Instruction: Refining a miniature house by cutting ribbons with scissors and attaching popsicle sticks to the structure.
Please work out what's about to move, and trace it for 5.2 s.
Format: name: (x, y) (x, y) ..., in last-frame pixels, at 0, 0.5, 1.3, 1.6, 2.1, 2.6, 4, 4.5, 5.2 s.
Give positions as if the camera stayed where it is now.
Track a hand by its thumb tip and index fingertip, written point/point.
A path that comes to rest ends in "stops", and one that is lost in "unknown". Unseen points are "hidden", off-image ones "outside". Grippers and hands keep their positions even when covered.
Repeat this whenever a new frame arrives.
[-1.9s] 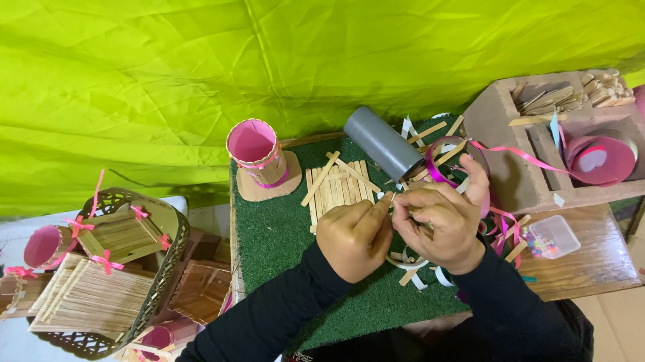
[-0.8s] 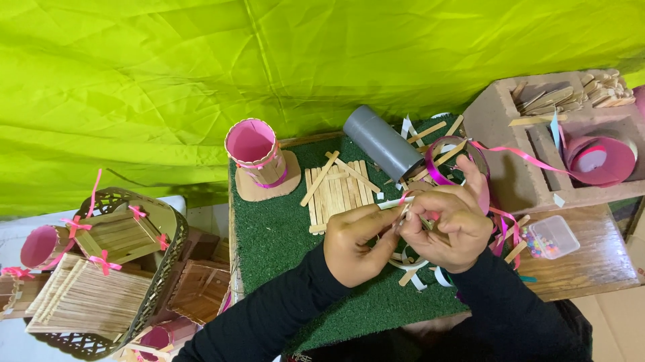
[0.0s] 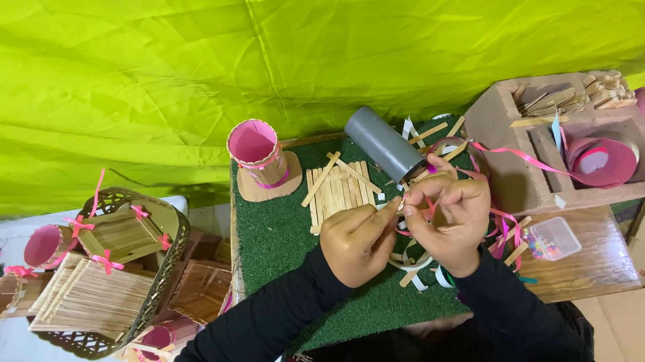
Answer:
wooden popsicle stick: (393, 203) (393, 201) (387, 203) (353, 179) (346, 192) (324, 208) (340, 218) (337, 225) (338, 226)
white tape roll: (407, 248) (407, 248) (407, 248) (407, 248) (407, 248) (427, 228) (448, 216) stops
left hand: (388, 214)/(402, 199) (382, 205)/(399, 191) (387, 211)/(389, 203) (371, 191)/(368, 190) (341, 188)/(343, 186) (307, 203)/(312, 198) (309, 240)/(302, 205) (313, 239)/(299, 215) (313, 237)/(299, 222)
right hand: (404, 202)/(446, 205) (395, 202)/(434, 204) (419, 198)/(450, 180) (435, 170)/(420, 175) (390, 215)/(391, 208) (406, 244)/(406, 236) (365, 210)/(365, 215) (365, 215)/(362, 221) (364, 218)/(361, 223)

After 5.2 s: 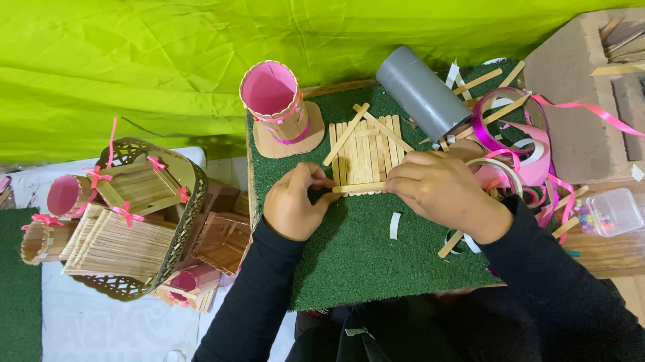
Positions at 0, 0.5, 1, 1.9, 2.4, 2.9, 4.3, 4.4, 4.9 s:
wooden popsicle stick: (362, 187) (361, 187) (360, 188) (369, 186) (367, 187) (367, 188) (364, 188) (363, 188) (376, 187)
left hand: (334, 198)/(320, 181) (333, 199)/(320, 182) (334, 198)/(321, 183) (331, 195)/(319, 183) (329, 195)/(319, 183) (334, 198)/(335, 190) (336, 192)/(336, 185) stops
right hand: (393, 180)/(389, 185) (390, 178)/(390, 185) (390, 181)/(388, 187) (406, 188)/(409, 176) (402, 187)/(412, 186) (404, 185)/(392, 180) (398, 181)/(393, 175) (397, 182)/(392, 175) (415, 164)/(406, 163)

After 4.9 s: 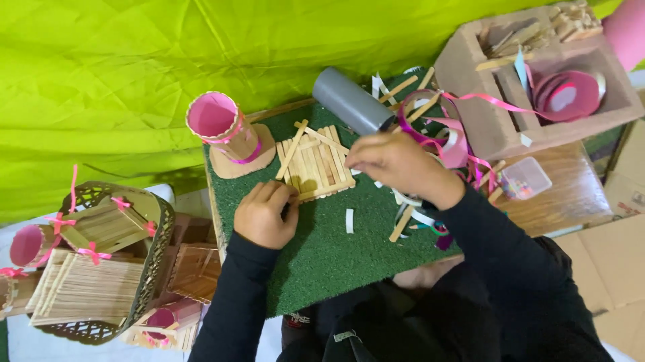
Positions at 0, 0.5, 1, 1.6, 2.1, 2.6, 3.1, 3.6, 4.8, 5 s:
wooden popsicle stick: (402, 222) (398, 228) (399, 173) (339, 165) (334, 163) (329, 164) (355, 179) (361, 188) (351, 198) (351, 198)
left hand: (293, 203)/(293, 195) (290, 205)/(295, 198) (310, 198)/(314, 192) (340, 179)/(340, 177) (336, 177)/(333, 175) (327, 181)/(327, 169) (348, 191)/(337, 168) (330, 184)/(328, 173) (339, 190)/(338, 189) (338, 191)/(340, 190)
right hand: (359, 166)/(350, 166) (407, 220)/(397, 219) (398, 192)/(397, 186) (366, 136)/(363, 109) (352, 187)/(346, 173) (418, 126)/(418, 110) (371, 182)/(366, 170) (365, 181)/(357, 154) (358, 192)/(361, 185) (358, 193)/(357, 186)

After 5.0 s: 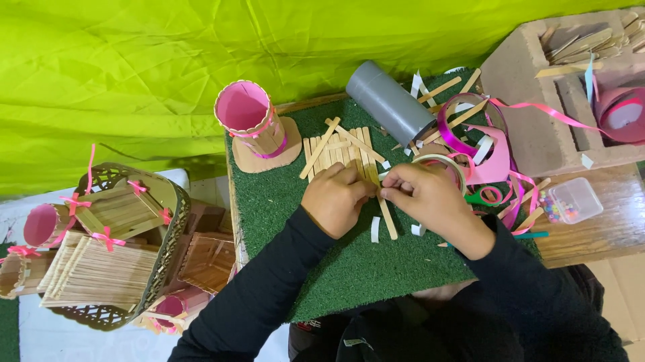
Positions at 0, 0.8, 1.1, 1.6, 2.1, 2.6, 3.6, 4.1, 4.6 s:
right hand: (388, 196)/(388, 189) (387, 220)/(387, 208) stops

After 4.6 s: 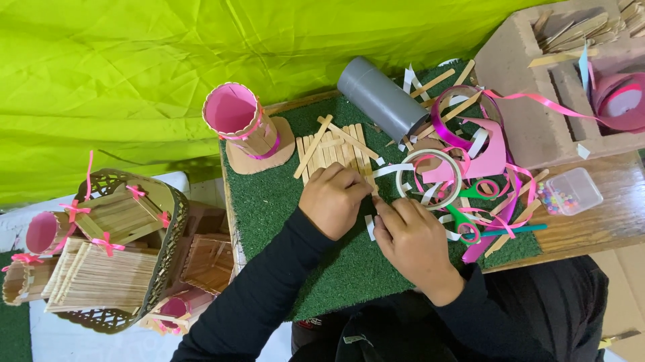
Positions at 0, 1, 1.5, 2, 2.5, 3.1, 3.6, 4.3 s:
green-handled scissors: (466, 204) (466, 204) (466, 204) (466, 204) (466, 204) (466, 204) (466, 204) (453, 218)
left hand: (361, 184)/(366, 192) (362, 185)/(369, 190) (363, 186)/(370, 189) (362, 192)/(356, 176) (356, 186)/(364, 192) (359, 188)/(366, 191) (364, 192)/(368, 183) (371, 199)/(365, 192)
right hand: (379, 214)/(377, 204) (379, 213)/(377, 203) (378, 212)/(377, 204) (380, 214)/(374, 201) (380, 214)/(373, 201) (379, 215)/(377, 204) (469, 207)/(465, 190) (468, 228)/(466, 190)

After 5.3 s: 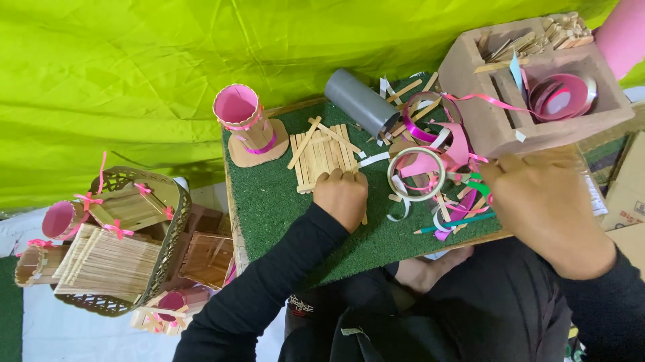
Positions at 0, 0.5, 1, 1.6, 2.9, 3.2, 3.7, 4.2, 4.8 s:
wooden popsicle stick: (363, 206) (363, 190) (365, 198) (367, 201) (361, 201) (359, 208) (363, 215) (368, 210) (368, 215)
green-handled scissors: (480, 185) (504, 161) (421, 198) (406, 193) (411, 201) (422, 155) (398, 161) (408, 163) (408, 162)
left hand: (356, 188)/(354, 183) (362, 184)/(360, 174) (368, 195)/(373, 173) (375, 196)/(375, 179) (371, 195)/(373, 171) (364, 202)/(368, 181) (375, 203)/(374, 188) (377, 195)/(363, 183) (372, 198)/(361, 180)
right hand: (502, 177)/(496, 165) (531, 185)/(524, 143) (435, 232)/(418, 209) (416, 228)/(399, 206) (417, 237)/(402, 214) (392, 183)/(405, 147) (384, 188)/(391, 155) (382, 187)/(395, 157) (376, 190)/(393, 158)

